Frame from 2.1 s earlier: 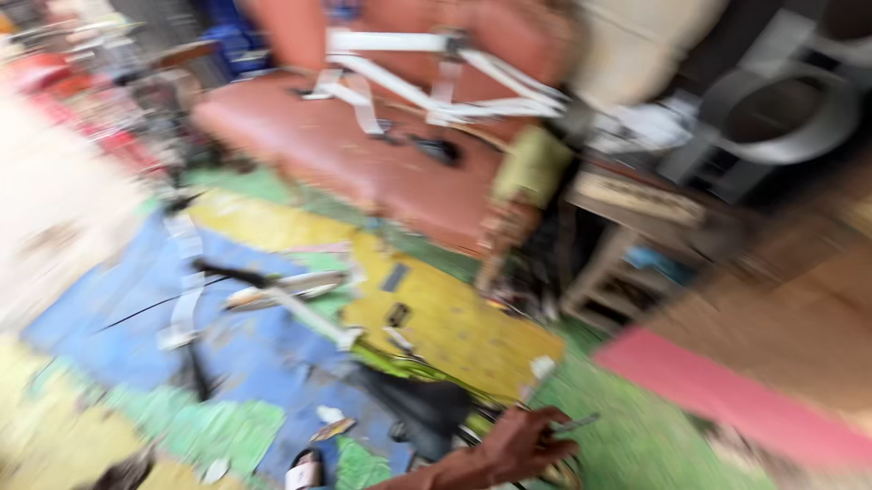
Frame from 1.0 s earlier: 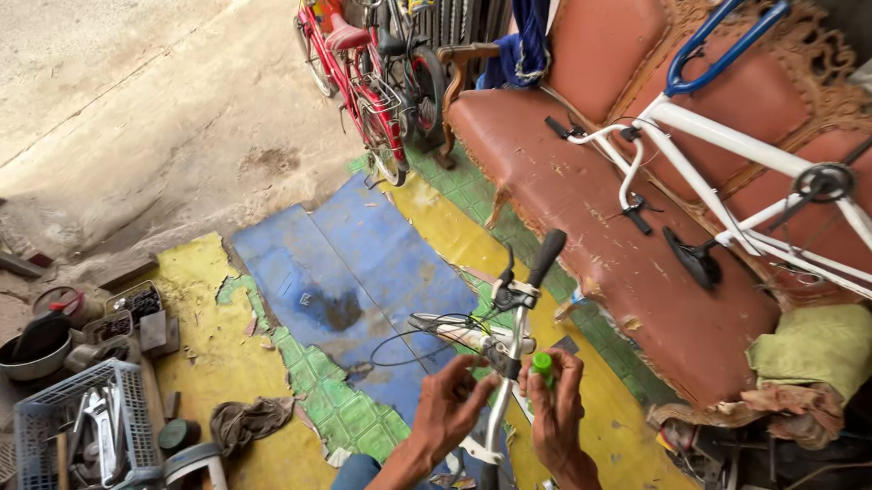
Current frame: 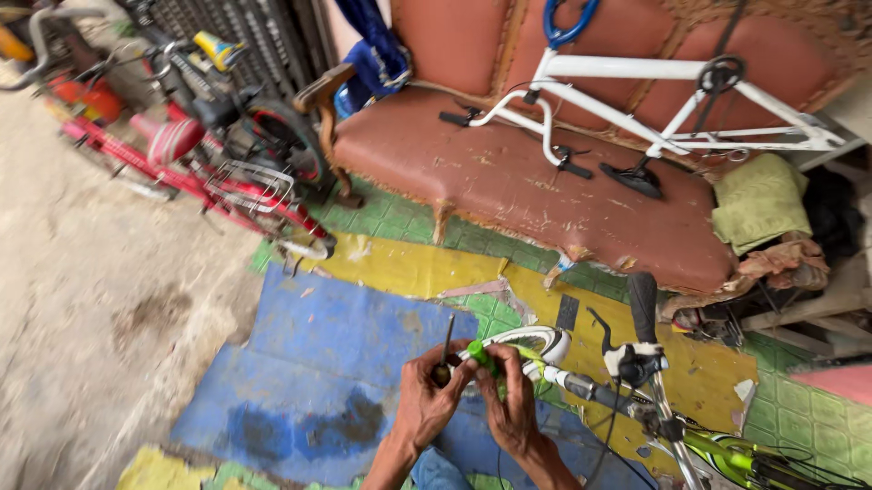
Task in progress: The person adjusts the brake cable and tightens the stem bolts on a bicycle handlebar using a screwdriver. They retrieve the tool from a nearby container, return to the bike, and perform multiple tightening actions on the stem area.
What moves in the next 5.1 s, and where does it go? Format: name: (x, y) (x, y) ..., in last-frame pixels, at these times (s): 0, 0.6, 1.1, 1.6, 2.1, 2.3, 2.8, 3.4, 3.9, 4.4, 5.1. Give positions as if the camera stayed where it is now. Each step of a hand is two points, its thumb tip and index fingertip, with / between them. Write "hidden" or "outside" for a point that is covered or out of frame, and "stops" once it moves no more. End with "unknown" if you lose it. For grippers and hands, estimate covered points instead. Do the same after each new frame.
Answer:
screwdriver with black and yellow handle: (443, 361) (424, 197) (488, 223) (495, 294) (538, 262) (574, 261) (598, 299) (613, 370) (589, 380) (582, 387) (574, 381)
small bottle with green cap: (488, 362) (452, 215) (499, 254) (475, 316) (509, 278) (540, 268) (552, 295) (549, 342) (548, 380) (554, 389) (564, 392)
left hand: (471, 362)/(468, 345) (449, 209)/(446, 202) (496, 246)/(513, 243) (482, 302)/(493, 311) (529, 271)/(525, 279) (564, 267)/(556, 272) (584, 301)/(579, 305) (602, 366)/(601, 382) (583, 380)/(573, 394) (579, 379)/(571, 403) (569, 378)/(562, 398)
right hand: (483, 367)/(486, 350) (446, 227)/(457, 216) (486, 260)/(508, 258) (469, 309)/(486, 320) (504, 273)/(515, 283) (535, 257)/(544, 273) (547, 282)/(555, 303) (553, 346)/(551, 368) (550, 371)/(548, 388) (553, 381)/(555, 396) (556, 382)/(566, 401)

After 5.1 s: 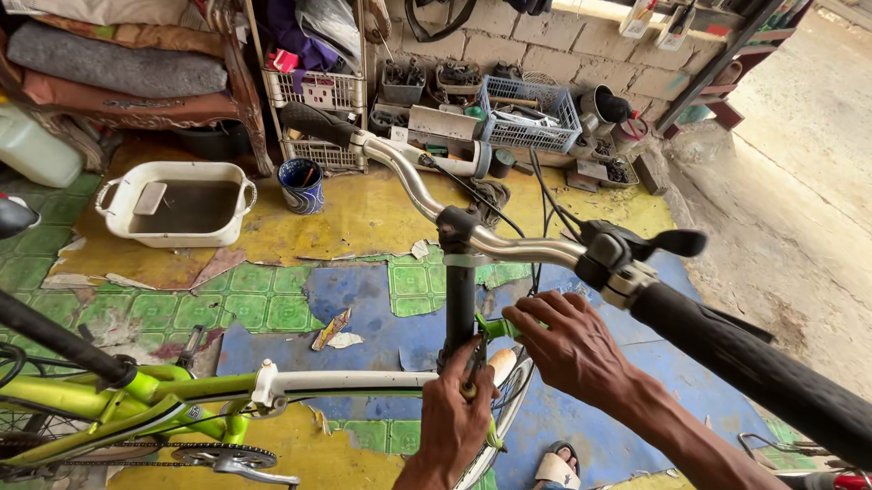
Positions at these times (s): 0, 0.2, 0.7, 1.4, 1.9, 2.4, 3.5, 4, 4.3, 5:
screwdriver with black and yellow handle: (471, 376) (475, 380) (474, 376) (476, 375) (474, 375) (474, 378) (470, 376) (469, 372) (467, 373) (453, 388)
left hand: (489, 370)/(480, 342) (492, 374)/(484, 343) (493, 370)/(482, 339) (495, 371)/(484, 339) (492, 370)/(483, 339) (493, 373)/(483, 341) (483, 374)/(482, 336) (483, 371)/(481, 336) (482, 374)/(476, 338) (476, 390)/(465, 351)
right hand: (520, 341)/(507, 310) (524, 341)/(507, 312) (525, 336)/(506, 310) (526, 334)/(509, 310) (523, 331)/(506, 308) (524, 336)/(509, 309) (537, 326)/(508, 312) (528, 326)/(506, 309) (525, 330)/(510, 308) (534, 336)/(520, 307)

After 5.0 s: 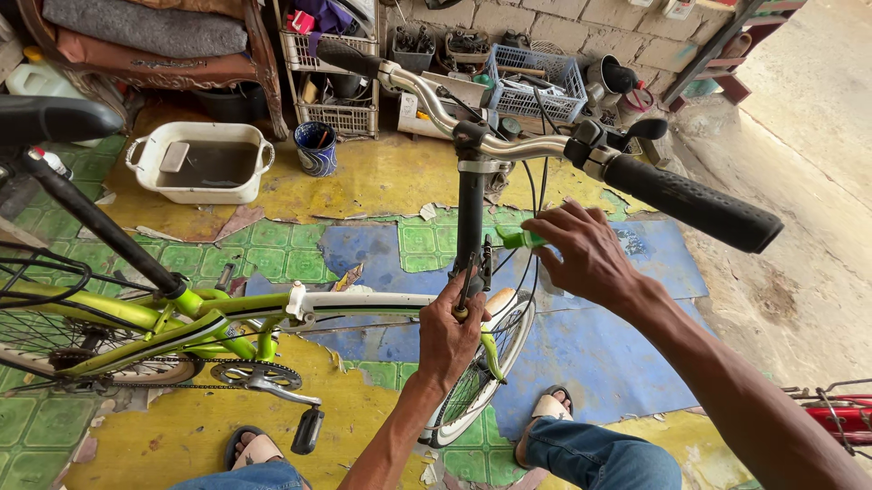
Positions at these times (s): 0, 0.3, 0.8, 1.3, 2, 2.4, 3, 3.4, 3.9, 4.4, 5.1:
screwdriver with black and yellow handle: (463, 295) (452, 300) (450, 302) (452, 303) (430, 335) (367, 359) outside hidden hidden hidden hidden
small bottle with green cap: (523, 238) (506, 237) (506, 238) (506, 240) (488, 314) (412, 347) outside hidden hidden hidden hidden
left hand: (483, 296)/(474, 266) (470, 299)/(461, 269) (469, 302)/(460, 272) (471, 302)/(462, 272) (471, 338)/(457, 304) (409, 361)/(395, 353) outside unknown
right hand: (534, 251)/(523, 226) (522, 241)/(502, 226) (522, 239)/(501, 228) (520, 241)/(503, 226) (478, 345)/(481, 290) (404, 389)/(384, 341) (253, 451)/(229, 360) (273, 420)/(253, 356) (285, 423)/(267, 367) (299, 422)/(284, 370) outside

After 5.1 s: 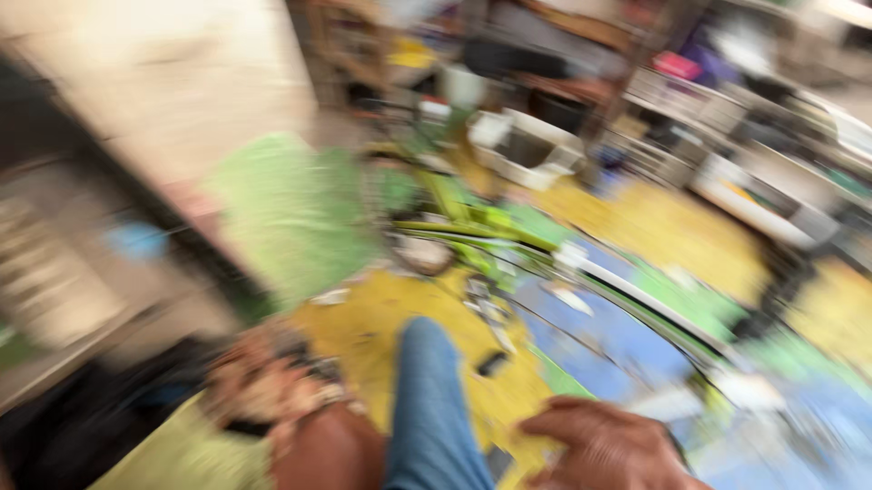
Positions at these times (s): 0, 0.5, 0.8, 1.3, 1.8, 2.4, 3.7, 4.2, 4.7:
screwdriver with black and yellow handle: hidden hidden (614, 395) (775, 445) outside outside (867, 263) (859, 261) (856, 261)

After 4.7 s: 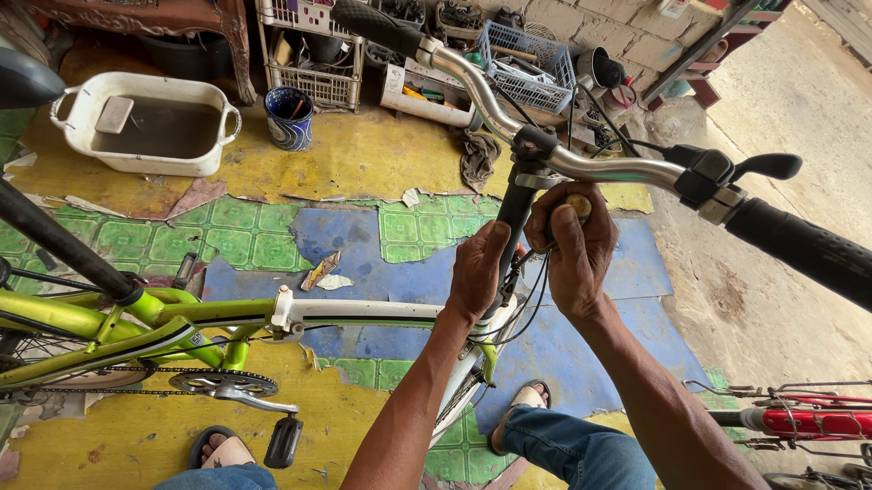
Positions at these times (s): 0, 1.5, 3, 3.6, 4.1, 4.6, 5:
screwdriver with black and yellow handle: (550, 234) (548, 225) (559, 226) (565, 228) (571, 229) stops
left hand: (501, 224)/(516, 253) (527, 207)/(533, 208) (530, 254)/(518, 244) stops
right hand: (576, 208)/(549, 200) (589, 189)/(548, 211) (597, 188)/(562, 217) (597, 196)/(565, 222) (601, 196)/(567, 224) (606, 189)/(568, 227) (599, 204)/(563, 230)

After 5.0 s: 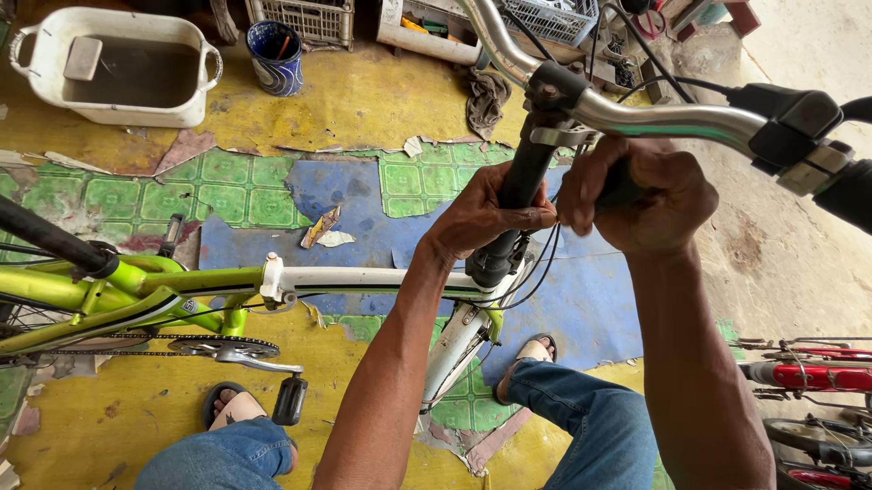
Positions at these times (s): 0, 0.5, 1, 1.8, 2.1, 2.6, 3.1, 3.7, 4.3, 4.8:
screwdriver with black and yellow handle: (610, 188) (578, 205) (570, 213) (567, 221) (567, 224) (564, 226) (561, 222) (575, 222) (569, 234) (568, 225)
left hand: (551, 219)/(540, 209) (549, 221)/(541, 207) (533, 169)/(543, 196) (529, 165)/(539, 196) (528, 161)/(540, 191) (535, 163)/(539, 193) (531, 167)/(543, 191) (536, 170)/(550, 185) (528, 168)/(541, 197) (520, 169)/(538, 194)
right hand: (647, 161)/(597, 193) (613, 152)/(611, 197) (636, 142)/(607, 191) (633, 145)/(604, 195) (636, 144)/(600, 194) (638, 145)/(600, 192) (644, 145)/(613, 191) (660, 158)/(629, 198) (647, 172)/(615, 216) (577, 171)/(558, 214)

